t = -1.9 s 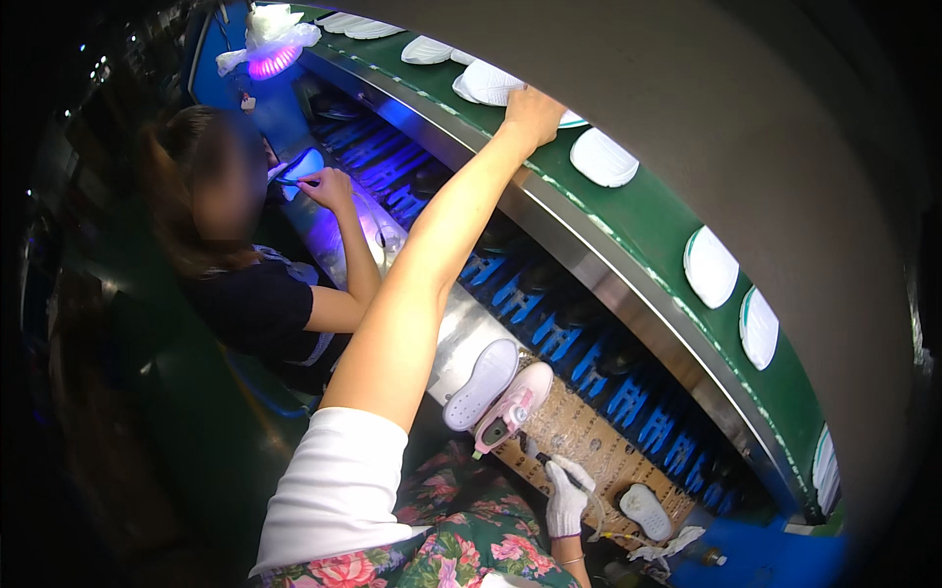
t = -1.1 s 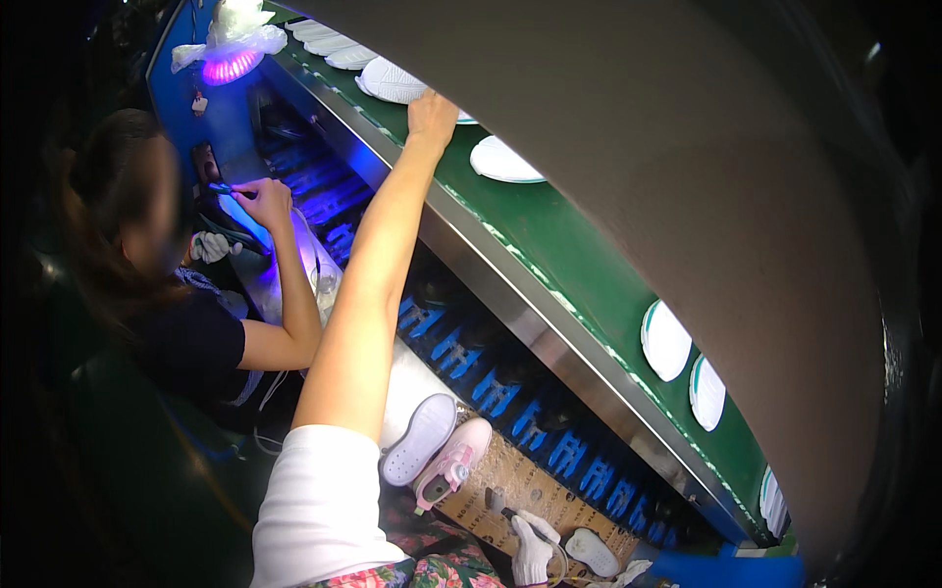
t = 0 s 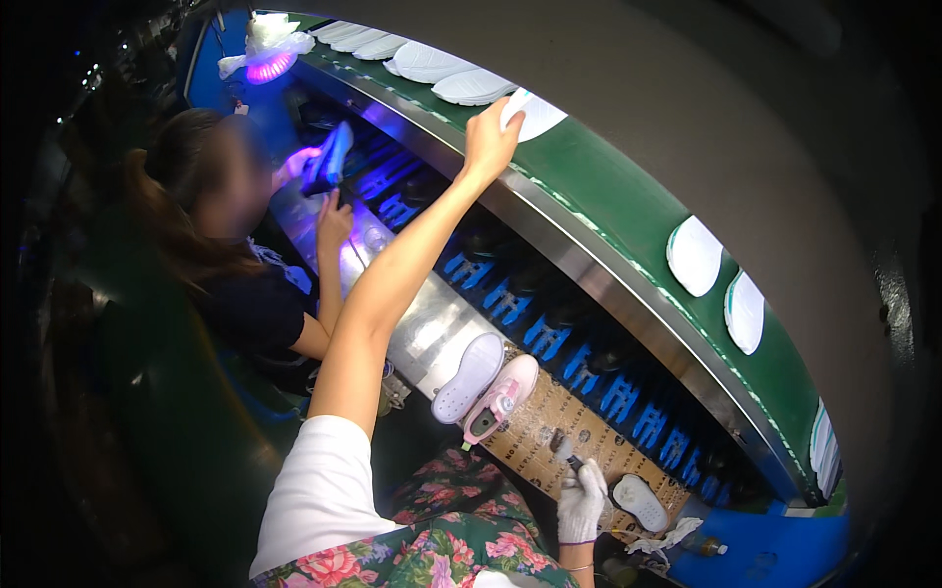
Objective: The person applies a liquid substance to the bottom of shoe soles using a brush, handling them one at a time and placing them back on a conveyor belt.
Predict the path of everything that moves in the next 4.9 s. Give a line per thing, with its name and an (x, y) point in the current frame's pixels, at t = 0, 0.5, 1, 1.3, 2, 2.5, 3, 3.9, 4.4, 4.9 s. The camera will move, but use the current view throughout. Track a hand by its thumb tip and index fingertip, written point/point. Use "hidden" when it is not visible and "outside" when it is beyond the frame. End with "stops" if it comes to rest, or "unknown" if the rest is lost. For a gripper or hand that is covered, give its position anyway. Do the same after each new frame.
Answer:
glue brush with feed tube: (573, 460) (644, 462) (607, 450) (620, 449) (633, 426) (558, 436) (562, 434) (544, 448) (529, 452) (519, 463)
white sole with teal stripe: (534, 115) (491, 412) (543, 460) (574, 447) (575, 451) (548, 404) (545, 376) (569, 374) (588, 409) (569, 434)
left hand: (521, 114)/(516, 98) (494, 323)/(509, 336) (530, 414)/(575, 464) (527, 396)/(600, 433) (536, 409)/(592, 432) (510, 370)/(555, 385) (488, 339)/(576, 391) (525, 310)/(596, 370) (598, 359)/(604, 395) (616, 422)/(577, 415)
right hand: (586, 470)/(589, 461) (656, 477)/(659, 465) (618, 467)/(628, 453) (619, 467)/(633, 455) (621, 450)/(635, 440) (550, 467)/(558, 454) (546, 465)/(554, 453) (531, 477)/(543, 462) (519, 488)/(523, 474) (519, 484)/(522, 475)

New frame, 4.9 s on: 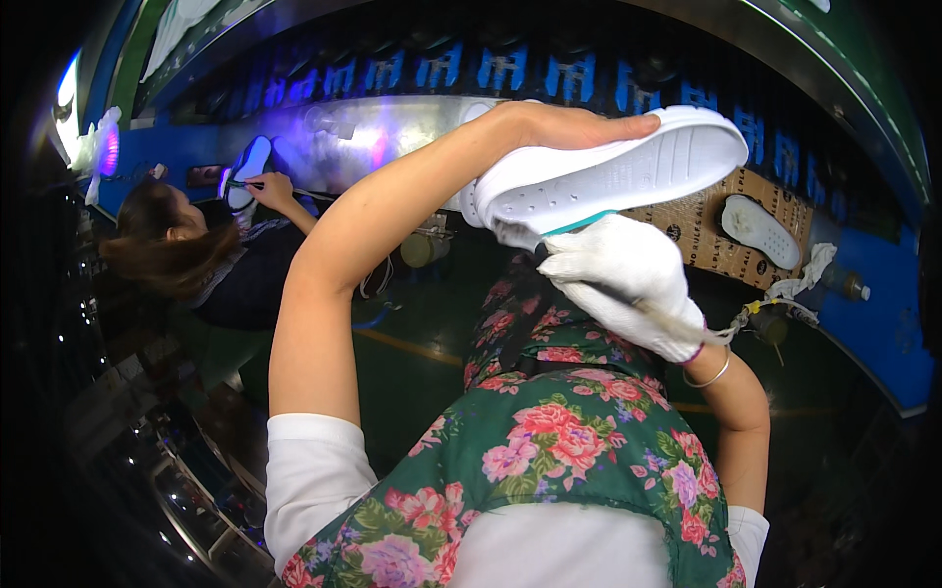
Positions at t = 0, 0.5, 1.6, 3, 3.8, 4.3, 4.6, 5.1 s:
glue brush with feed tube: (545, 251) (575, 224) (641, 183) (609, 132) (609, 192) (565, 256) (558, 268) (570, 254)
white sole with teal stripe: (611, 173) (606, 170) (585, 173) (606, 120) (577, 78) (616, 83) (666, 111) (672, 127)
left hand: (665, 129)/(624, 143) (666, 131)/(622, 140) (472, 129)/(579, 125) (520, 139)/(631, 131) (475, 108)/(610, 75) (493, 83)/(640, 97) (519, 77)/(660, 110) (546, 68)/(666, 119)
right hand: (565, 282)/(553, 270) (593, 251)/(583, 238) (654, 220)/(655, 199) (618, 201)/(615, 163) (623, 236)/(624, 211) (588, 290)/(578, 273) (576, 307)/(566, 294) (588, 291)/(586, 272)

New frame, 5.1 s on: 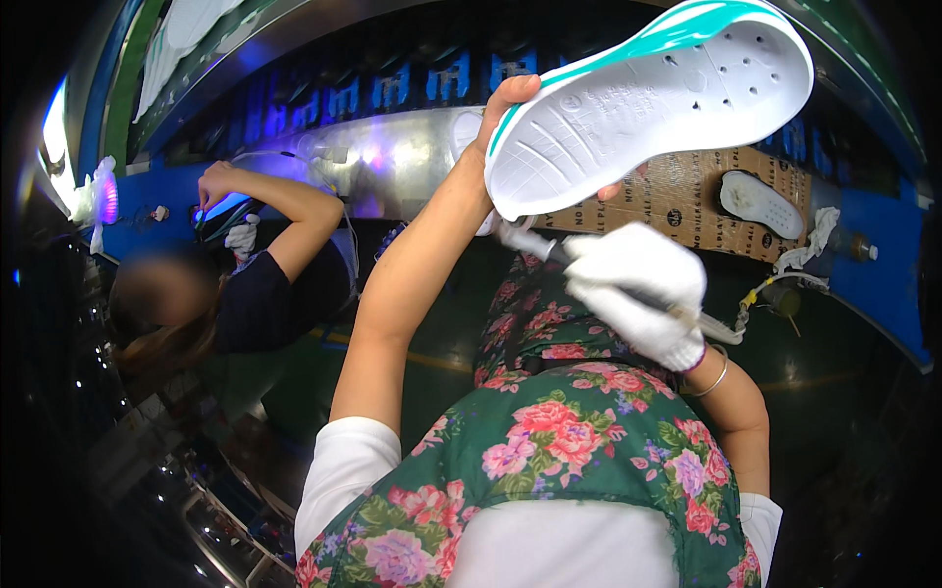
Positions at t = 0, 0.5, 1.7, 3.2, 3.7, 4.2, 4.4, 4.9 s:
glue brush with feed tube: (559, 253) (678, 123) (658, 192) (549, 185) (585, 103) (575, 116) (515, 189) (536, 171)
white sole with teal stripe: (645, 115) (603, 142) outside hidden hidden hidden hidden hidden
white sole with teal stripe: outside outside outside (543, 236) (562, 186) (561, 180) (533, 165) (502, 144)
left hand: (514, 70)/(642, 105) (524, 122)/(615, 126) outside (485, 145)/(549, 142) (476, 165)/(600, 148) (486, 159)/(597, 145) (458, 159)/(549, 130) (411, 140)/(531, 107)
right hand: (582, 286)/(577, 269) (688, 150)/(691, 128) (679, 198)/(676, 179) (575, 211)/(574, 180) (604, 149)/(599, 115) (591, 169)/(587, 129) (553, 216)/(538, 203) (562, 227)/(541, 197)

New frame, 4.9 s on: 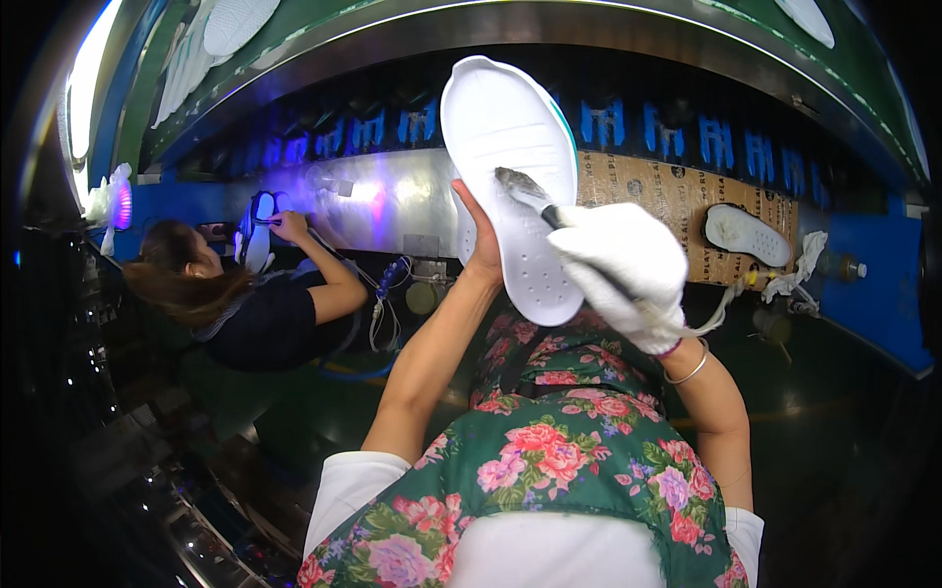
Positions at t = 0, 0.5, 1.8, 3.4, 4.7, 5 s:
glue brush with feed tube: (552, 216) (508, 284) (527, 266) (596, 225) (622, 153) (595, 174)
white sole with teal stripe: (518, 188) (478, 166) (575, 174) (567, 174) (586, 200) (603, 202)
left hand: (432, 179)/(543, 152) (411, 167)/(524, 143) (555, 107)/(611, 154) (568, 92)/(608, 127) (522, 224)/(604, 188) (552, 220)/(621, 200)
right hand: (573, 265)/(557, 239) (532, 325)/(516, 314) (546, 306)/(531, 293) (614, 243)/(615, 218) (628, 222)/(627, 181) (609, 225)/(615, 189)

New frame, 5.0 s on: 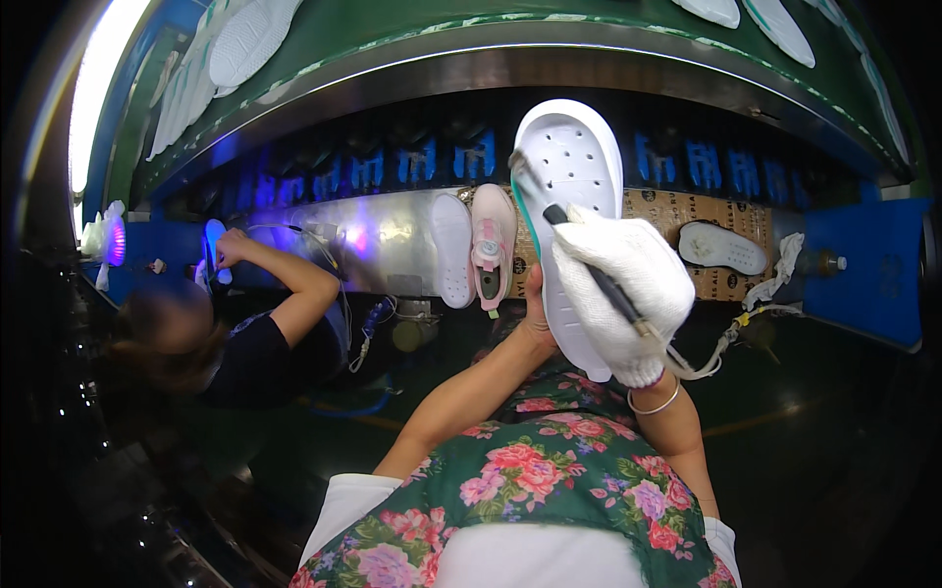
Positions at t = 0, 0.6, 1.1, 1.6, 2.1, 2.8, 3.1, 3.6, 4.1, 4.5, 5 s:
glue brush with feed tube: (555, 215) (555, 221) (560, 238) (524, 264) (541, 279) (537, 291) (507, 324) (501, 306) (575, 210) (612, 229) (600, 247)
white sole with teal stripe: (571, 235) (566, 230) (536, 218) (519, 188) (516, 185) (568, 185) (590, 185) (548, 164) (522, 212) (444, 27) outside
white sole with teal stripe: (252, 41) (252, 41) (252, 41) (252, 41) (252, 41) (252, 41) (252, 41) (252, 41) (252, 41) (252, 41) (284, 30)
left hand: (525, 256)/(592, 229) (517, 248)/(588, 231) (473, 233)/(564, 202) (454, 212)/(572, 185) (444, 202)/(550, 159) (461, 153)/(574, 167) (492, 142)/(594, 174) (468, 135)/(567, 151) (458, 230)/(545, 197) (372, 32)/outside (263, 32)/(242, 36)
right hand: (572, 260)/(573, 228) (567, 268)/(564, 244) (569, 280)/(567, 257) (543, 304)/(533, 286) (556, 313)/(548, 297) (554, 322)/(547, 308) (534, 347)/(520, 333) (530, 320)/(524, 306) (600, 241)/(602, 225) (629, 242)/(632, 222) (614, 252)/(617, 237)

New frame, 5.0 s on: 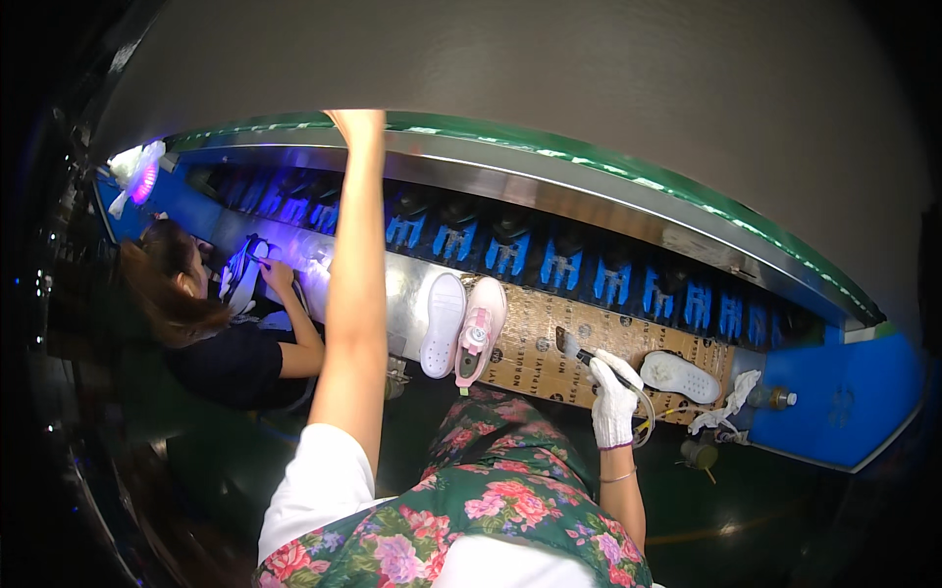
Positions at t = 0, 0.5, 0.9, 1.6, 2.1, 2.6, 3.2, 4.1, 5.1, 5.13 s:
glue brush with feed tube: (586, 357) (571, 355) (619, 351) (555, 334) (557, 321) (543, 333) (502, 365) (496, 378) (510, 368) (506, 371)
white sole with teal stripe: (572, 138) (587, 113) (587, 113) (587, 113) (587, 113) (587, 113) hidden hidden hidden hidden
white sole with teal stripe: (444, 117) (442, 102) (365, 275) (531, 364) (558, 363) (532, 337) (505, 304) (513, 273) (557, 328) (555, 329)
left hand: (386, 68)/(364, 59) (412, 144)/(416, 127) (260, 255)/(242, 236) (484, 329)/(565, 346) (516, 329)/(569, 330) (477, 308)/(540, 305) (441, 283)/(535, 295) (436, 242)/(536, 255) (584, 282)/(572, 307) (588, 284)/(570, 307)
right hand: (596, 363)/(602, 352) (583, 361)/(587, 350) (632, 366)/(637, 349) (563, 353)/(571, 338) (565, 357)/(561, 342) (557, 363)/(556, 344) (521, 394)/(509, 377) (511, 408)/(504, 395) (520, 399)/(513, 387) (519, 398)/(511, 386)

